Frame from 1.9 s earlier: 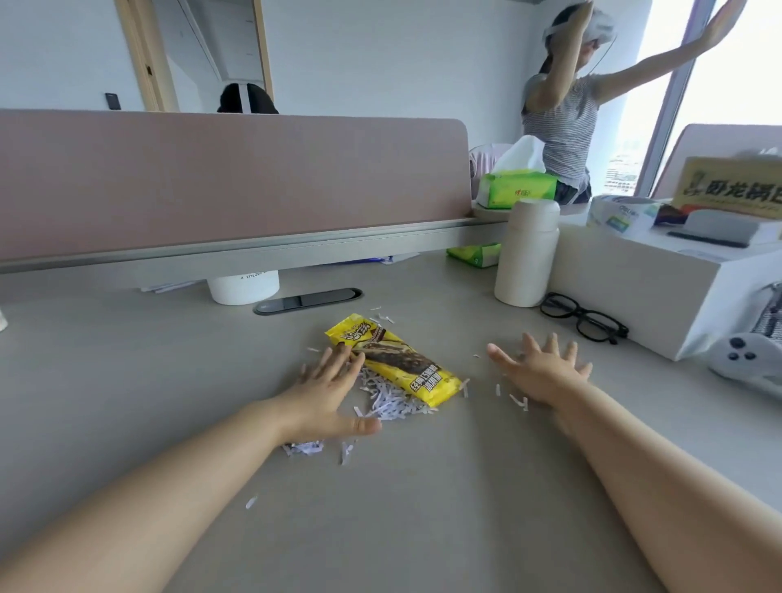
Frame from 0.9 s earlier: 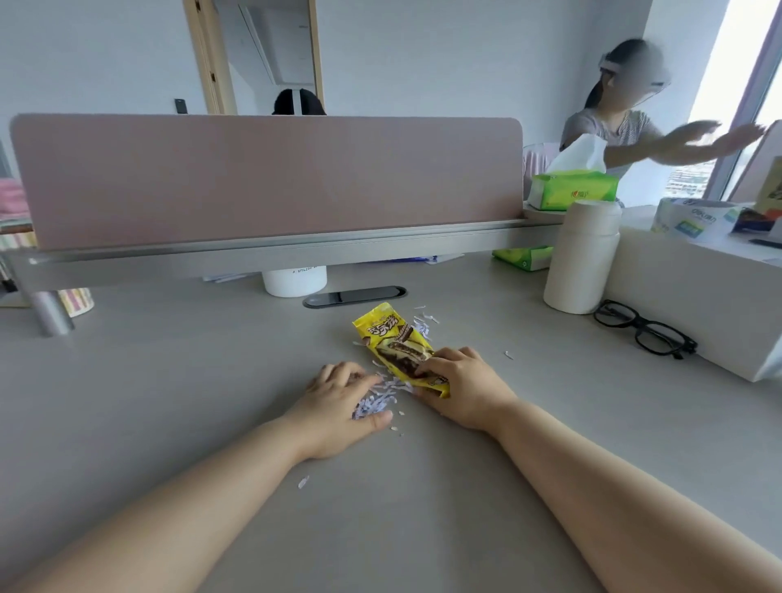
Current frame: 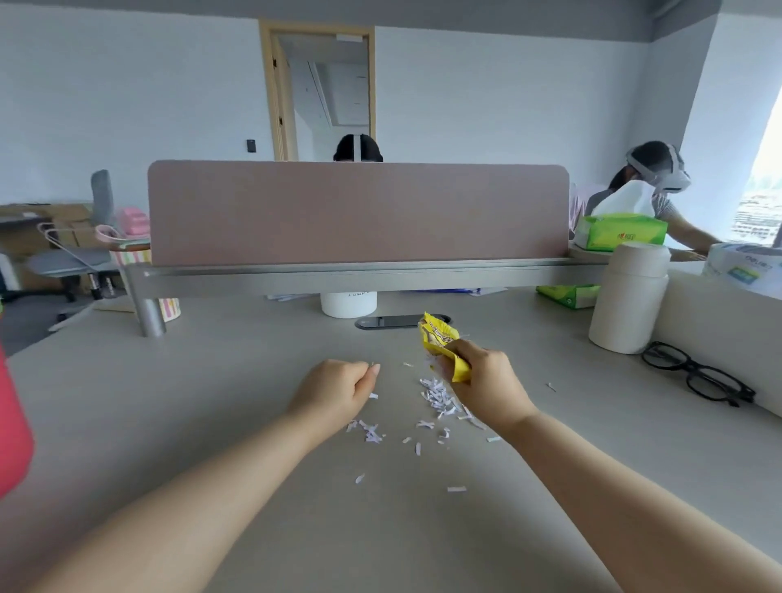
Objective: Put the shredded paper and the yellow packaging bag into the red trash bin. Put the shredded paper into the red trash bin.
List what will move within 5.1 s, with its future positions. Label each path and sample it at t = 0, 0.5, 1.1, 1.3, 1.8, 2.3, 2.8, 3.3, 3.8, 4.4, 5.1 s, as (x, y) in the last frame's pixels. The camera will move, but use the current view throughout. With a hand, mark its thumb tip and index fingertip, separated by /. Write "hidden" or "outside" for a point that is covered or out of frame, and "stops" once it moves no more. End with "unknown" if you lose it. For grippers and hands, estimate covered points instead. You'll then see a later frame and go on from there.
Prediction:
yellow packaging bag: (444, 345) (271, 283) outside outside outside outside outside outside outside hidden hidden
white shredded paper: (440, 399) (261, 306) outside outside outside outside (109, 366) (297, 384) (434, 396) (434, 396) (450, 367)
left hand: (375, 366)/(345, 390) (196, 307)/(148, 348) outside outside outside outside outside outside outside (391, 509)/(380, 410) (458, 389)/(436, 341)
right hand: (441, 358)/(442, 358) (273, 298)/(280, 299) outside outside outside outside outside outside (51, 323)/(35, 319) (454, 502)/(457, 404) (459, 382)/(471, 339)

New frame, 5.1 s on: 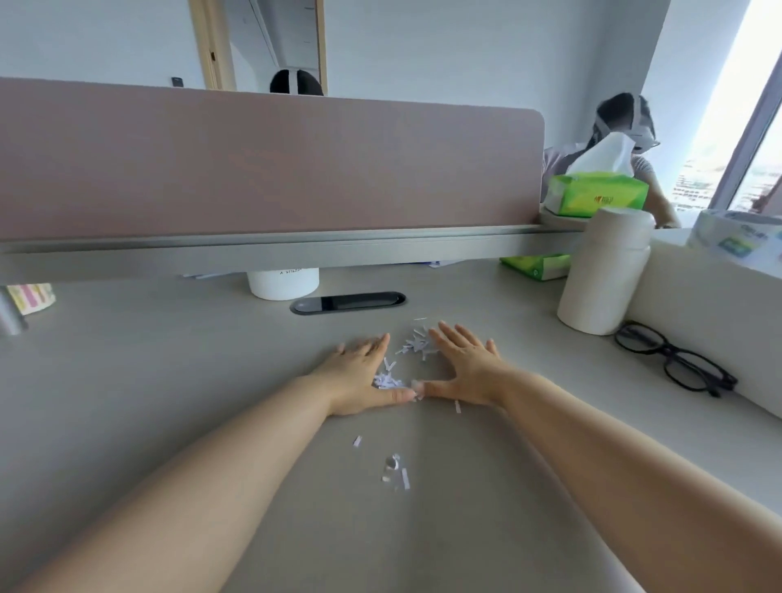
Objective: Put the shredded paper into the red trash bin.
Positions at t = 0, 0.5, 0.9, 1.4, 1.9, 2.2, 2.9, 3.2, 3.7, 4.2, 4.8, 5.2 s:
white shredded paper: (403, 362) (403, 375) (434, 391) (421, 399) (382, 420) (394, 410) (362, 421) (361, 420) (359, 425) (186, 382) outside outside
left hand: (413, 393)/(387, 331) (390, 367)/(378, 335) (398, 363)/(397, 334) (406, 435)/(403, 377) (367, 468)/(362, 360) (366, 400)/(365, 374) (356, 440)/(310, 372) (357, 441)/(316, 405) (354, 419)/(338, 417) (165, 380)/(145, 401) outside unknown
right hand: (414, 383)/(429, 325) (409, 345)/(402, 333) (498, 354)/(486, 341) (443, 418)/(437, 365) (378, 482)/(399, 362) (373, 435)/(380, 383) (371, 443)/(377, 379) (362, 436)/(364, 397) (365, 413)/(384, 407) (240, 360)/(260, 378) outside unknown

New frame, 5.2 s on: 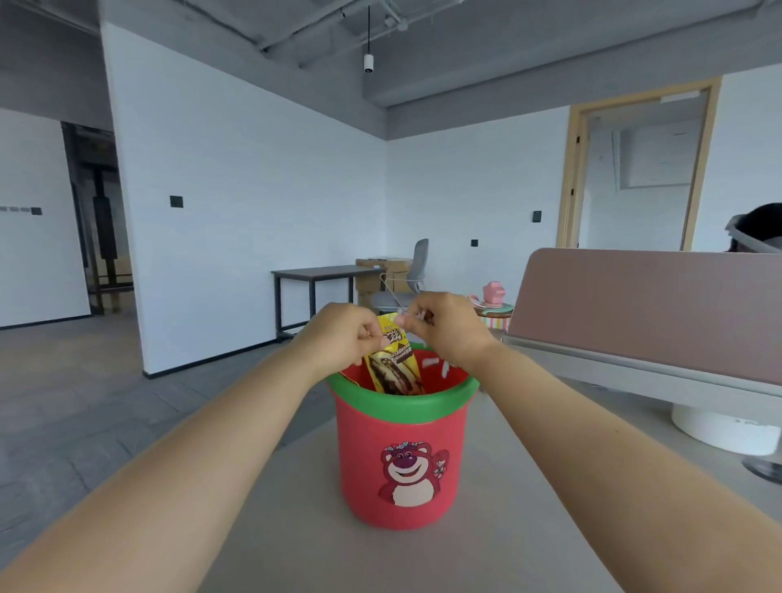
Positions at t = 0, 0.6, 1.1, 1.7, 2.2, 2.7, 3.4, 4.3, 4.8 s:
white shredded paper: (434, 364) hidden hidden outside outside outside outside outside outside
left hand: (390, 337)/(382, 342) (381, 346)/(384, 348) (548, 376)/(524, 393) outside outside outside outside outside outside
right hand: (393, 315)/(409, 324) (401, 342)/(401, 353) (566, 373)/(554, 379) outside outside outside outside outside outside

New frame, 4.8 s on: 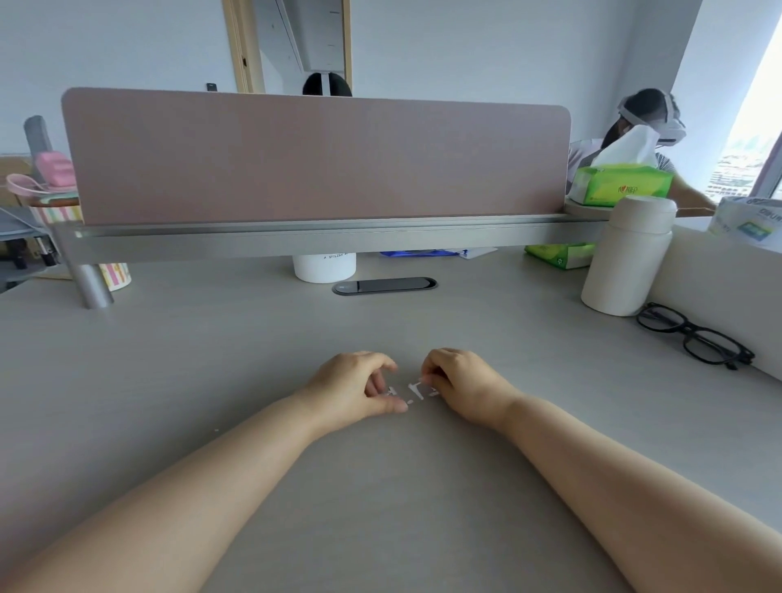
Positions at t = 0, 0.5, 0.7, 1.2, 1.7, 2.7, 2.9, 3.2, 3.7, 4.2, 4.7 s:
white shredded paper: (413, 391) (425, 393) (428, 394) (375, 349) outside (269, 370) (316, 388) (372, 409) (372, 409) (386, 406) (373, 402)
left hand: (408, 404)/(398, 374) (422, 388)/(411, 383) (421, 386)/(411, 385) (365, 345)/(359, 359) outside outside outside (261, 382)/(262, 381) (344, 429)/(340, 376) (264, 446)/(238, 399) (314, 398)/(330, 347)
right hand: (428, 372)/(426, 374) (437, 363)/(435, 365) (442, 362)/(438, 364) (430, 339)/(433, 349) outside outside outside (339, 337)/(327, 348) (393, 406)/(392, 372) (410, 398)/(399, 395) (406, 388)/(397, 383)

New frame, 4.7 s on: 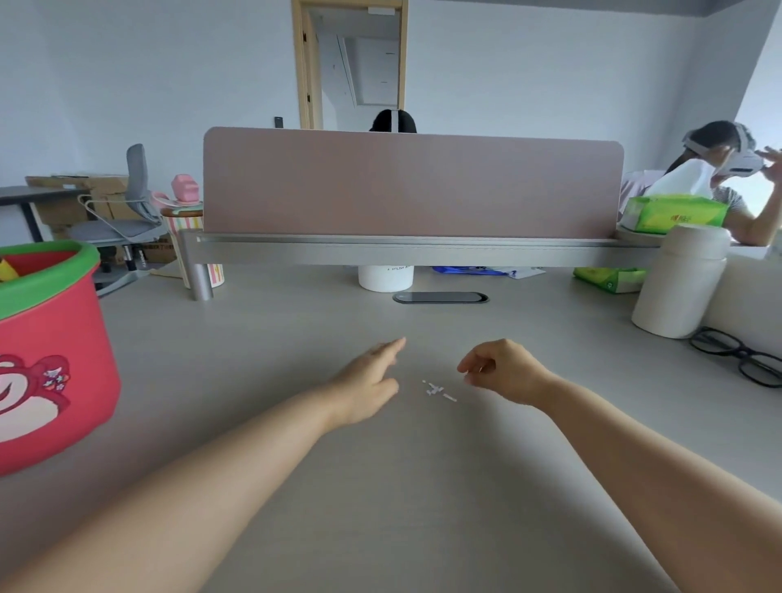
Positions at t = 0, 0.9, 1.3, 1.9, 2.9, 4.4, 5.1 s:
white shredded paper: (437, 390) (423, 381) (421, 384) (444, 381) (436, 385) (447, 375) (439, 374)
left hand: (391, 379)/(404, 340) (404, 395)/(401, 372) (405, 391)/(401, 376) (422, 384)/(418, 382) (426, 380)/(428, 379) (411, 351)/(412, 358) (400, 377)/(408, 375)
right hand: (468, 380)/(459, 375) (421, 392)/(417, 375) (424, 374)/(428, 376) (452, 359)/(451, 362) (444, 377)/(444, 379) (450, 365)/(447, 371) (442, 367)/(442, 370)

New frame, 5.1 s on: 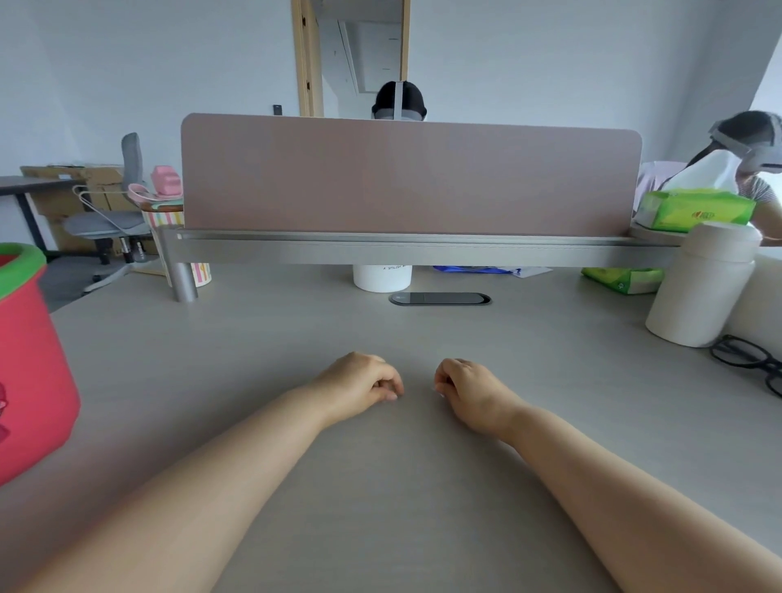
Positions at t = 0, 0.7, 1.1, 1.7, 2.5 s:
white shredded paper: (436, 389) (424, 387) (286, 302) outside hidden
left hand: (393, 392)/(402, 389) (370, 371)/(375, 381) (243, 280)/(243, 292) outside outside
right hand: (440, 381)/(439, 385) (429, 381)/(428, 386) (298, 300)/(292, 311) outside outside

